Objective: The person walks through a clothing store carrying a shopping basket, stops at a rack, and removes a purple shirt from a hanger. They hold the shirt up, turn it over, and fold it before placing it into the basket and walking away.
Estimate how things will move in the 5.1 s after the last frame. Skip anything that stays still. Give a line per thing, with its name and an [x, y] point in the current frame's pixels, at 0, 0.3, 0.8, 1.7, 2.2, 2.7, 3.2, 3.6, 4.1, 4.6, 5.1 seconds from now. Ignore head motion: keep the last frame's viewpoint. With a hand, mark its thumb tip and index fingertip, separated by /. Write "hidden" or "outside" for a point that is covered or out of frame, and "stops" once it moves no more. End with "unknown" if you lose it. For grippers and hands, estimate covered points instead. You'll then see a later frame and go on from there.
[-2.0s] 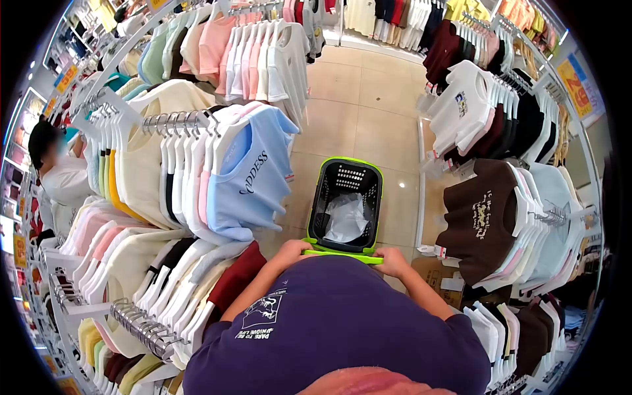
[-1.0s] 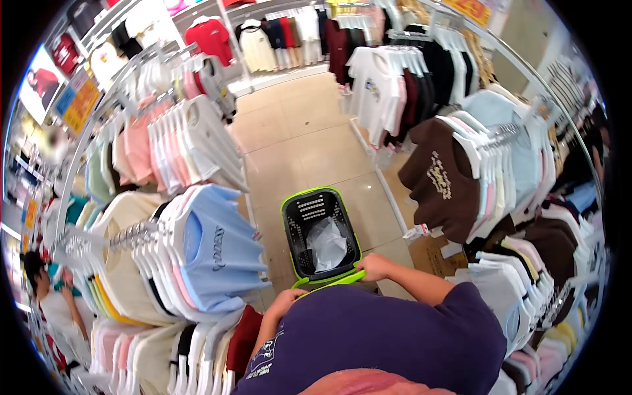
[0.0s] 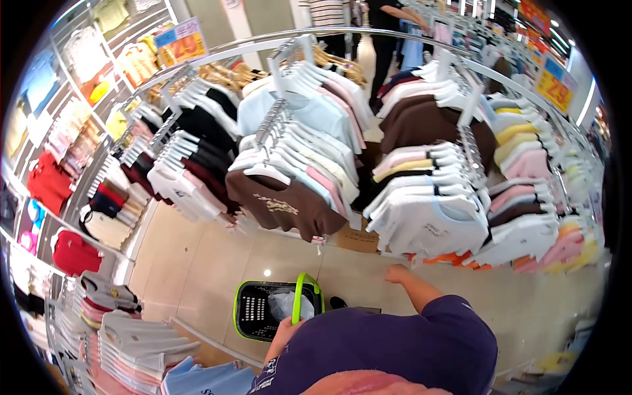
black and green shopping basket: [275, 310] [275, 324] [305, 334] [346, 311] [386, 312] [407, 312] [458, 319] [485, 322] [509, 312] [524, 298] [525, 295]
left hand: [304, 321]/[305, 322] [317, 329]/[316, 330] [353, 327]/[351, 326] [395, 315]/[389, 315] [426, 311]/[423, 315] [459, 311]/[453, 315] [491, 321]/[484, 324] [511, 314]/[508, 317] [523, 307]/[522, 310] [534, 301]/[532, 303] [532, 301]/[529, 304]
right hand: [383, 280]/[390, 275] [415, 333]/[419, 335] [423, 340]/[423, 339] [476, 363]/[474, 364] [499, 343]/[497, 344] unknown

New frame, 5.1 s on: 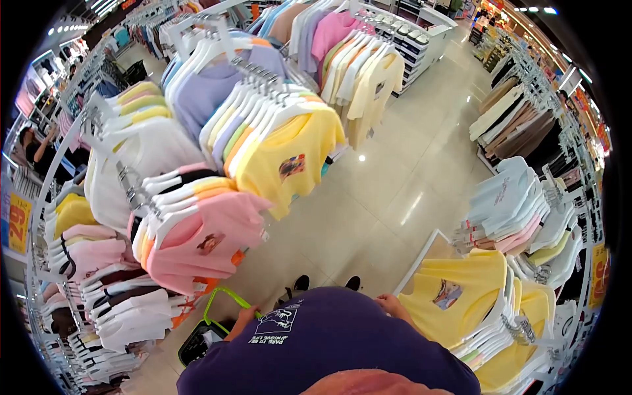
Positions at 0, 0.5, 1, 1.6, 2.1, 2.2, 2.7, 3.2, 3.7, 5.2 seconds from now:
black and green shopping basket: [202, 344] [241, 325] [293, 246] [338, 196] [381, 168] [386, 161] [400, 136] [417, 114] [424, 109] [405, 56]
left hand: [256, 307]/[257, 310] [300, 290]/[295, 289] [349, 221]/[345, 221] [377, 185]/[372, 185] [407, 161]/[403, 163] [412, 154]/[407, 157] [423, 126]/[420, 130] [433, 113]/[432, 118] [439, 108]/[436, 114] [399, 53]/[401, 55]
right hand: [375, 300]/[376, 301] [422, 253]/[421, 254] [436, 209]/[435, 212] [455, 184]/[454, 188] [468, 142]/[467, 145] [466, 136]/[465, 139] [472, 124]/[472, 127] [459, 95]/[458, 98] [447, 77]/[446, 80] [377, 38]/[377, 40]

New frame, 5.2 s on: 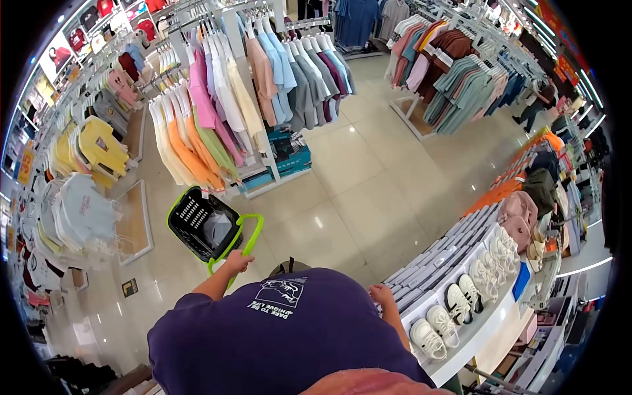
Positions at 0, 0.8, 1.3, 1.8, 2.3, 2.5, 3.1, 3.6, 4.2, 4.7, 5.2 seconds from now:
black and green shopping basket: [205, 224] [270, 193] [341, 175] [393, 155] [391, 117] [389, 106] [390, 87] [377, 74] [351, 52] [340, 44] [325, 39]
left hand: [254, 259]/[248, 262] [315, 205]/[313, 209] [359, 183]/[359, 186] [393, 149]/[394, 152] [386, 100]/[387, 103] [380, 93]/[382, 96] [374, 72]/[372, 73] [362, 59]/[359, 60] [337, 43]/[335, 45] [321, 38]/[320, 39] [311, 33]/[310, 34]
right hand: [370, 287]/[370, 289] [419, 235]/[417, 240] [433, 197]/[432, 201] [453, 162]/[451, 165] [458, 133]/[459, 138] [454, 124]/[456, 127] [422, 89]/[423, 91] [388, 59]/[388, 62] [373, 51]/[375, 53] [346, 34]/[346, 36] [321, 28]/[320, 31]

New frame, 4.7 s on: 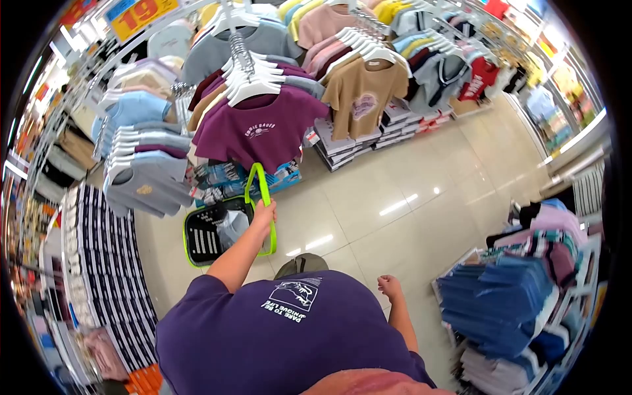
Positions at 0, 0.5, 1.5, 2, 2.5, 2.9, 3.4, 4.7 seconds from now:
black and green shopping basket: [225, 231] [241, 209] [303, 176] [342, 163] [375, 152] [391, 147] [396, 152] [377, 161]
left hand: [275, 202]/[273, 202] [312, 184]/[310, 184] [373, 142]/[363, 143] [351, 202]/[337, 202] [336, 217]/[320, 217] [328, 231]/[311, 228] [336, 243]/[320, 237] [338, 244]/[325, 245]
right hand: [378, 279]/[378, 279] [372, 214]/[371, 215] [380, 163]/[378, 170] [421, 136]/[420, 143] [431, 130]/[432, 136] [417, 148]/[421, 150] [388, 183]/[390, 177] [375, 179]/[372, 180]

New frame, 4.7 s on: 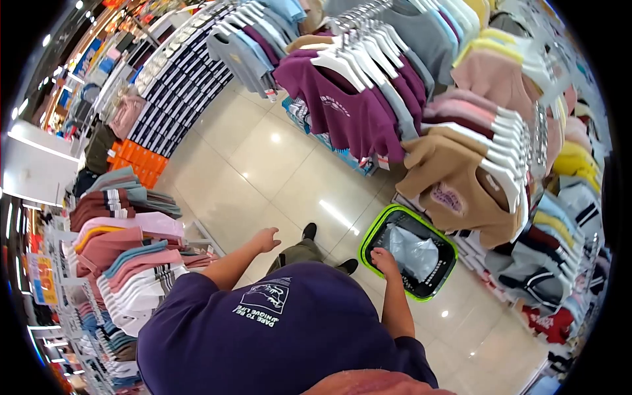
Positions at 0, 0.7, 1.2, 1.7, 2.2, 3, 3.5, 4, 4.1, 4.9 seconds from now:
purple Eddie Bauer T-shirt: [336, 111] [331, 105] [326, 97] [319, 64] [326, 65] [337, 82] [324, 77] [312, 49] [312, 48] [322, 45]
white clothes hanger: [339, 65] [340, 67] [332, 43] outside outside [351, 6] outside outside outside outside
left hand: [280, 242]/[276, 231] [264, 153]/[265, 145] [244, 85]/[235, 67] [210, 40]/[208, 25] [204, 47]/[203, 31] [228, 29]/[233, 8] [257, 11]/outside outside outside outside
right hand: [371, 252]/[373, 249] [364, 113]/[374, 99] [358, 95]/[371, 84] [399, 45]/[413, 27] [419, 61]/[431, 43] [398, 71]/[412, 52] [387, 52]/[400, 34] [399, 88]/[393, 80] [414, 85]/[403, 78] [348, 107]/[340, 120]

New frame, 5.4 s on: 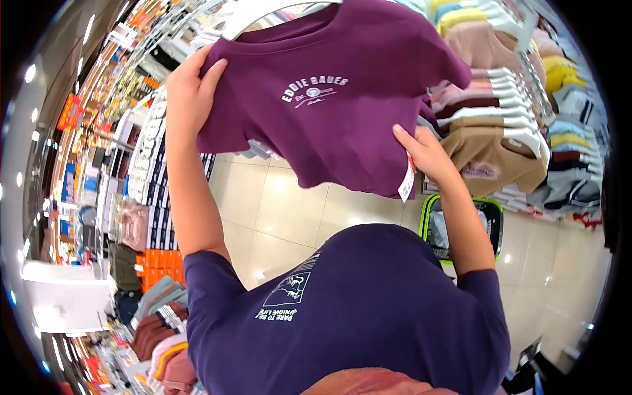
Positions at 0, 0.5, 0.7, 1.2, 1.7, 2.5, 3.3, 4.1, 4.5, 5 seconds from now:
purple Eddie Bauer T-shirt: [326, 99] [313, 118] [328, 137] [340, 186] [338, 182] [344, 168] [304, 219] [259, 186] [274, 164] [279, 162]
white clothes hanger: [269, 5] [312, 42] [349, 83] [357, 141] [352, 147] [379, 80] [325, 111] [338, 107] [338, 107] hidden
left hand: [223, 61]/[219, 47] [252, 87]/[248, 68] [279, 112]/[277, 88] [322, 153]/[312, 127] [306, 138]/[303, 132] [306, 156]/[308, 155] [303, 200]/[306, 196] [246, 142]/[249, 137] [216, 128]/[218, 123] [203, 131]/[207, 126]
right hand: [397, 126]/[390, 141] [415, 148]/[402, 126] [412, 105]/[409, 68] [370, 125]/[361, 125] [370, 138]/[362, 131] [452, 96]/[426, 85] [331, 95]/[331, 98] [334, 209]/[332, 150] [324, 150]/[319, 136] [333, 77]/[329, 82]

